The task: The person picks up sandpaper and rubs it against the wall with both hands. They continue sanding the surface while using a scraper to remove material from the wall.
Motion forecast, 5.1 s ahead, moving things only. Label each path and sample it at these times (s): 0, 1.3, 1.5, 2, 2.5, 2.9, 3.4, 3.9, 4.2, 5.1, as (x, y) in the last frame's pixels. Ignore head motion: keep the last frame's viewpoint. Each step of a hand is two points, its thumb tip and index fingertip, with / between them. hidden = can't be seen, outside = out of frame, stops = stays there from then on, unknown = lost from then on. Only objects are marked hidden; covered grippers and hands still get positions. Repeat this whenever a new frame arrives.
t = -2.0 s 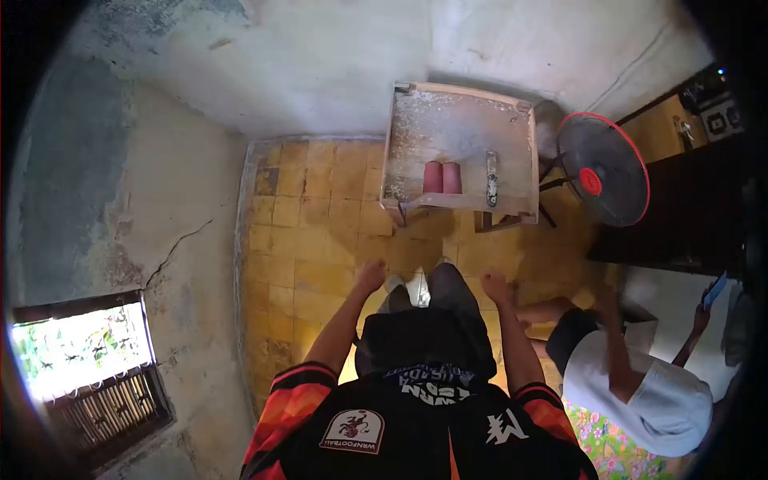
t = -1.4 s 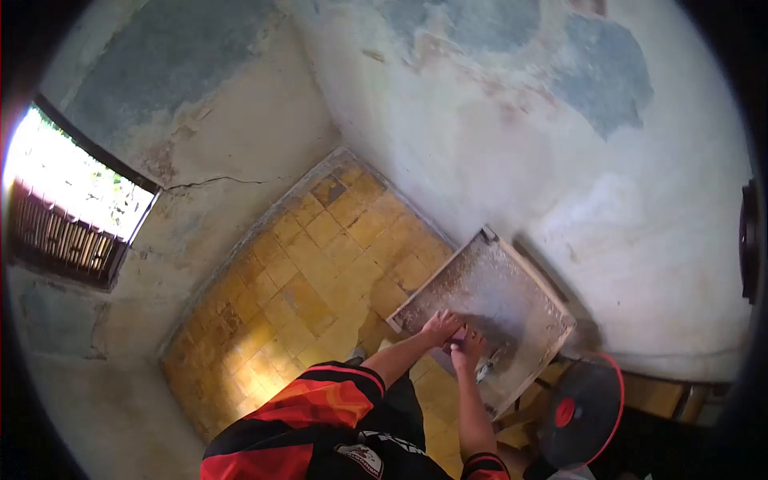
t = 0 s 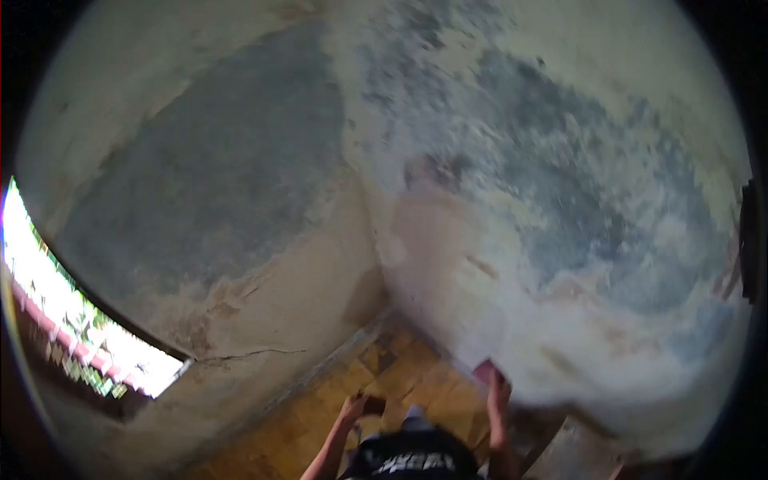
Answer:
red sandpaper sheet with pale backing: (373, 406) (563, 117) (613, 152) (593, 182) (604, 173) (604, 161) (622, 145) (660, 154) (621, 154) (613, 183)
red sandpaper sheet with pale backing: (486, 372) (717, 230) (673, 198) (725, 211) (658, 190) (647, 218) (724, 243) (724, 195) (724, 237) (701, 180)
left hand: (366, 391)/(369, 394) (591, 149)/(562, 103) (631, 186)/(616, 134) (610, 211)/(601, 162) (622, 198)/(606, 151) (624, 190)/(601, 145) (644, 183)/(621, 129) (672, 186)/(667, 135) (638, 188)/(630, 140) (627, 215)/(623, 173)
right hand: (496, 370)/(496, 369) (689, 218)/(721, 218) (655, 199)/(692, 185) (695, 194)/(726, 191) (639, 211)/(670, 182) (632, 234)/(662, 205) (708, 239)/(730, 228) (701, 199)/(726, 185) (706, 233)/(729, 216) (680, 184)/(701, 162)

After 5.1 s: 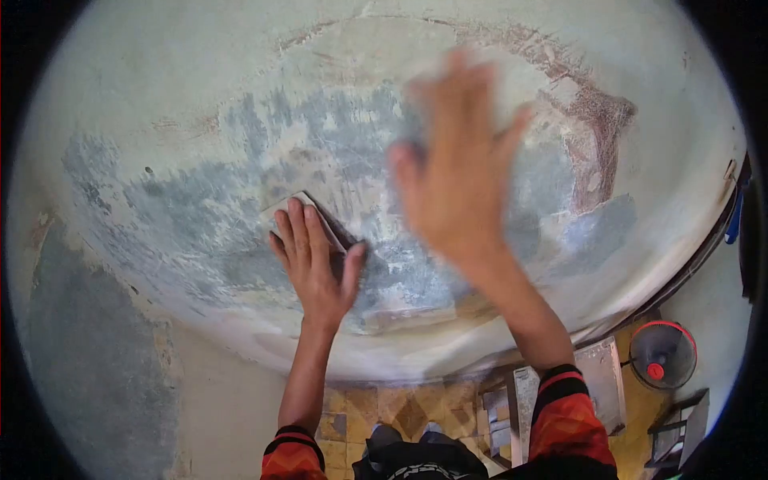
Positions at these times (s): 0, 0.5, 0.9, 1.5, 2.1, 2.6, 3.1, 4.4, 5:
red sandpaper sheet with pale backing: (310, 222) (232, 223) (245, 226) (234, 245) (214, 222) (202, 243) (295, 193) (379, 138) (363, 116)
red sandpaper sheet with pale backing: (446, 102) (511, 81) (423, 94) (356, 122) (346, 126) (478, 52) (383, 140) (548, 129) (549, 120)
left hand: (356, 243)/(308, 206) (245, 275)/(239, 243) (271, 250)/(259, 238) (230, 269)/(216, 263) (241, 224)/(199, 226) (217, 253)/(191, 224) (281, 211)/(280, 182) (374, 209)/(366, 125) (390, 218)/(392, 138)
right hand: (400, 148)/(421, 78) (459, 117)/(512, 63) (371, 149)/(409, 76) (345, 173)/(331, 118) (357, 178)/(329, 125) (453, 107)/(436, 50) (408, 164)/(380, 121) (528, 153)/(554, 104) (504, 160)/(541, 104)

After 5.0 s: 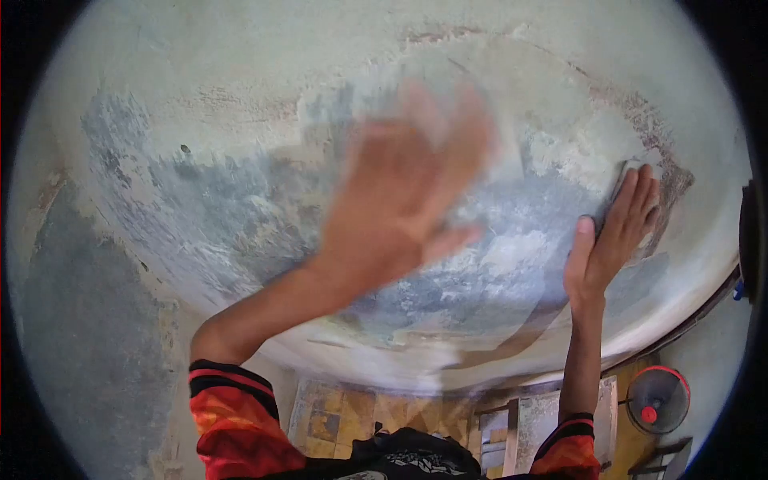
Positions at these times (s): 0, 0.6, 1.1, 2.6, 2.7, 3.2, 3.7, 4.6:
red sandpaper sheet with pale backing: (462, 138) (412, 82) (480, 169) (427, 264) (377, 261) (384, 239) (401, 241) hidden
red sandpaper sheet with pale backing: (636, 186) (614, 193) (614, 195) (504, 255) (547, 267) (574, 251) (599, 234) (564, 285)
left hand: (468, 253)/(494, 172) (468, 212)/(485, 127) (480, 229)/(494, 151) (456, 310)/(448, 256) (404, 299)/(385, 249) (427, 281)/(387, 228) (444, 280)/(398, 233) unknown
right hand: (589, 215)/(630, 168) (575, 223)/(599, 175) (577, 226)/(598, 179) (480, 295)/(501, 245) (515, 295)/(540, 249) unknown

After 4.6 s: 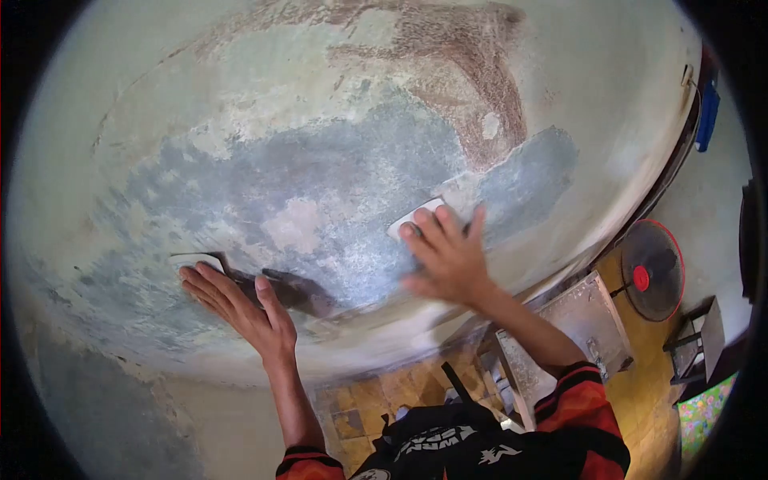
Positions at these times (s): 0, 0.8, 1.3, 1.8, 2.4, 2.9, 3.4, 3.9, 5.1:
red sandpaper sheet with pale backing: hidden hidden (200, 264) hidden hidden (200, 266) (218, 280) (445, 253) (408, 154)
red sandpaper sheet with pale backing: (420, 222) (513, 180) (532, 213) (541, 214) (483, 248) (468, 242) (508, 186) (539, 210) (541, 210)
right hand: (421, 251)/(432, 201) (499, 195)/(527, 155) (504, 227)/(535, 197) (511, 225)/(547, 203) (476, 257)/(505, 223) (432, 276)/(465, 231) (441, 245)/(469, 195) (532, 223)/(553, 196) (526, 224)/(552, 197)

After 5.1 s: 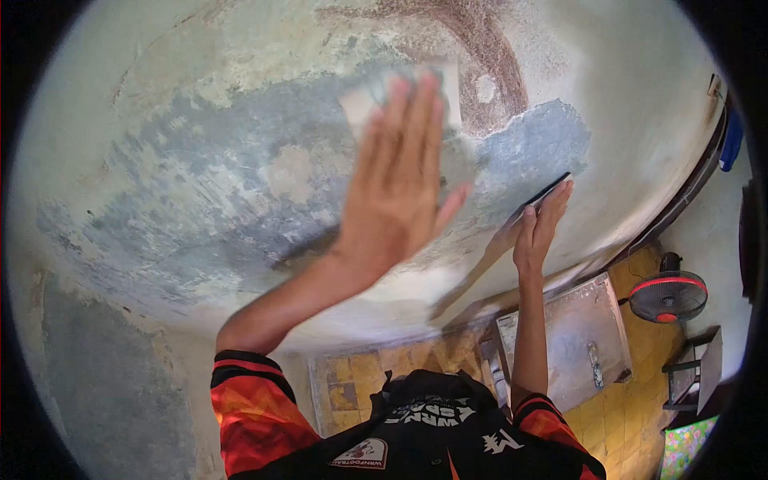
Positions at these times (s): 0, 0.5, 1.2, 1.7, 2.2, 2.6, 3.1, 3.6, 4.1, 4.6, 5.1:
red sandpaper sheet with pale backing: (400, 110) (417, 161) (412, 118) (400, 110) (264, 184) (268, 255) (204, 264) (192, 275) (172, 275) (155, 275) (198, 228)
red sandpaper sheet with pale backing: (548, 192) (549, 192) (549, 190) (548, 195) (565, 151) (391, 41) (240, 173) (198, 112) (148, 174) (240, 233) (354, 226)
left hand: (467, 188)/(433, 97) (465, 224)/(445, 148) (466, 182)/(439, 102) (448, 173)/(414, 93) (317, 213)/(253, 177) (318, 263)/(269, 248) (232, 266)/(199, 260) (215, 280)/(189, 268) unknown
right hand: (531, 204)/(562, 180) (531, 207)/(564, 183) (525, 206)/(563, 184) (529, 208)/(565, 184) (546, 150)/(580, 132) (335, 104)/(380, 25) (248, 227)/(229, 156) (194, 178)/(200, 102) (161, 226)/(144, 169) (239, 262)/(237, 222) (332, 244)/(365, 207)

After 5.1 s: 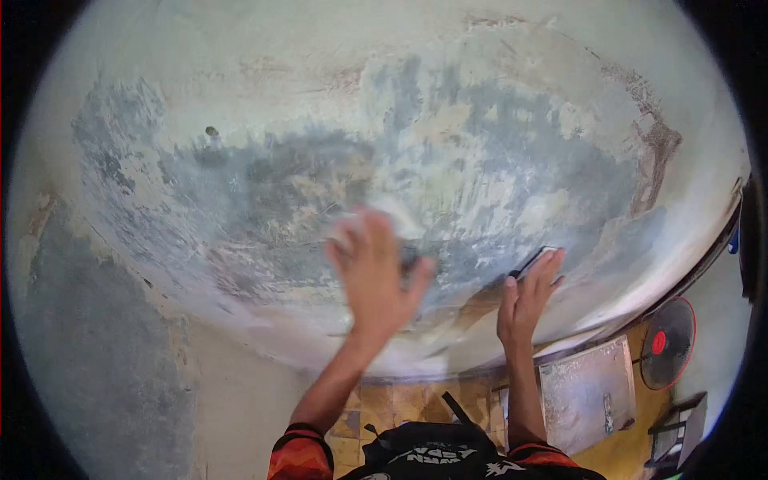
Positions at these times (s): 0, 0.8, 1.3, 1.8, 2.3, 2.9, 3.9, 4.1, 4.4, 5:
red sandpaper sheet with pale backing: (384, 224) (498, 152) (538, 153) (529, 138) (511, 182) (405, 364) (359, 366) (352, 360) (346, 344) (357, 336)
red sandpaper sheet with pale backing: (538, 264) (545, 265) (549, 264) (550, 264) (551, 266) (557, 265) (580, 257) (613, 220) (611, 193) (556, 206)
left hand: (427, 254)/(373, 206) (528, 190)/(504, 129) (559, 209)/(545, 136) (542, 194)/(533, 126) (506, 200)/(492, 176) (403, 359)/(395, 350) (369, 349)/(362, 339) (359, 344)/(350, 332) (355, 336)/(348, 327) (367, 332)/(361, 324)
right hand: (513, 276)/(548, 250) (519, 285)/(548, 253) (525, 286)/(548, 254) (525, 288)/(548, 254) (533, 291)/(548, 256) (541, 291)/(547, 260) (564, 275)/(590, 247) (598, 237)/(627, 205) (594, 214)/(612, 174) (523, 233)/(557, 193)

